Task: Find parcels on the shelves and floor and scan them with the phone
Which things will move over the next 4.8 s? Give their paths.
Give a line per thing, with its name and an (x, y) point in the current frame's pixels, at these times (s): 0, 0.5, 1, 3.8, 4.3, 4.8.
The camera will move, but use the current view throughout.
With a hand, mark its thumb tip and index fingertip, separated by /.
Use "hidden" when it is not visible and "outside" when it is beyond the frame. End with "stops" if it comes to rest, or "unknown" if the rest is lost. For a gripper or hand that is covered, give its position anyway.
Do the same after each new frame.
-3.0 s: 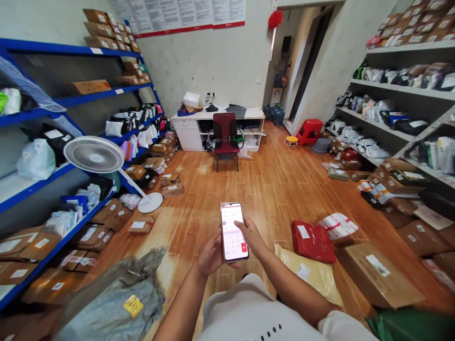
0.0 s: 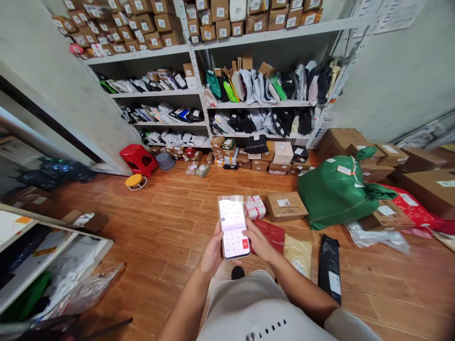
smartphone: (233, 227) (205, 214) (190, 175) hidden hidden hidden
brown cardboard box with long shipping label: (247, 63) (247, 63) (247, 63) (250, 49) (256, 50) (260, 58)
left hand: (225, 230)/(226, 215) (198, 219)/(200, 205) (183, 179)/(188, 172) (253, 56)/(246, 48) (254, 62)/(254, 53) (252, 67)/(252, 57)
right hand: (242, 231)/(234, 223) (210, 232)/(206, 209) (193, 174)/(191, 172) unknown

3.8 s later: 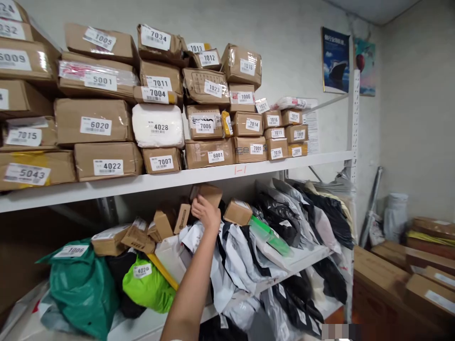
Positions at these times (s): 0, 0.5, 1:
brown cardboard box with long shipping label: (207, 197) (229, 202) (258, 230)
left hand: (217, 207)/(197, 195) (226, 224)/(225, 208) (230, 248)/(232, 230)

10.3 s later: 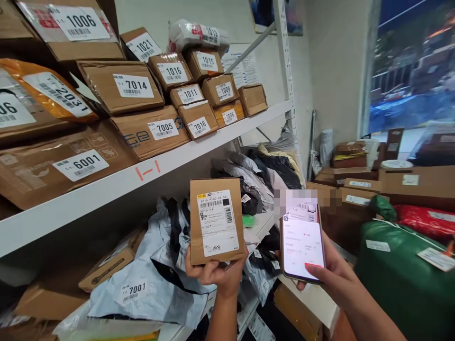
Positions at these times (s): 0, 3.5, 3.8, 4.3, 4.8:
smartphone: (302, 242) hidden (374, 176) (413, 276) hidden
small square cardboard box with white label: (217, 220) (273, 59) (273, 59) hidden hidden
left hand: (239, 241)/(217, 264) (317, 45)/(305, 18) (356, 156)/(344, 152) (376, 230)/(389, 234) unknown

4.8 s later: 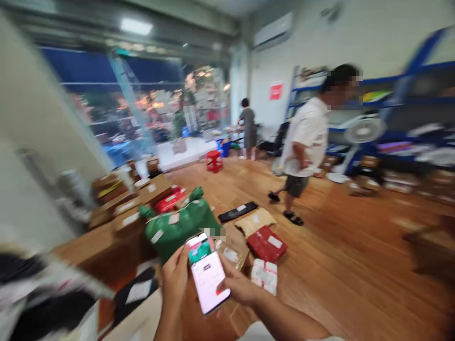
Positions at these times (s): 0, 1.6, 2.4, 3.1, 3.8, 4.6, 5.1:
smartphone: (208, 273) (429, 246) (382, 217) (379, 217) (380, 218) (376, 218) (372, 214)
left hand: (191, 244)/(192, 243) outside (380, 227)/(362, 211) (375, 221)/(357, 210) (370, 225)/(358, 212) (367, 222)/(356, 211) (363, 218)/(354, 208)
right hand: (221, 293)/(208, 254) (447, 237)/(426, 239) (397, 216)/(387, 213) (384, 218)/(385, 213) (398, 214)/(386, 217) (391, 214)/(380, 216) (387, 210)/(377, 213)

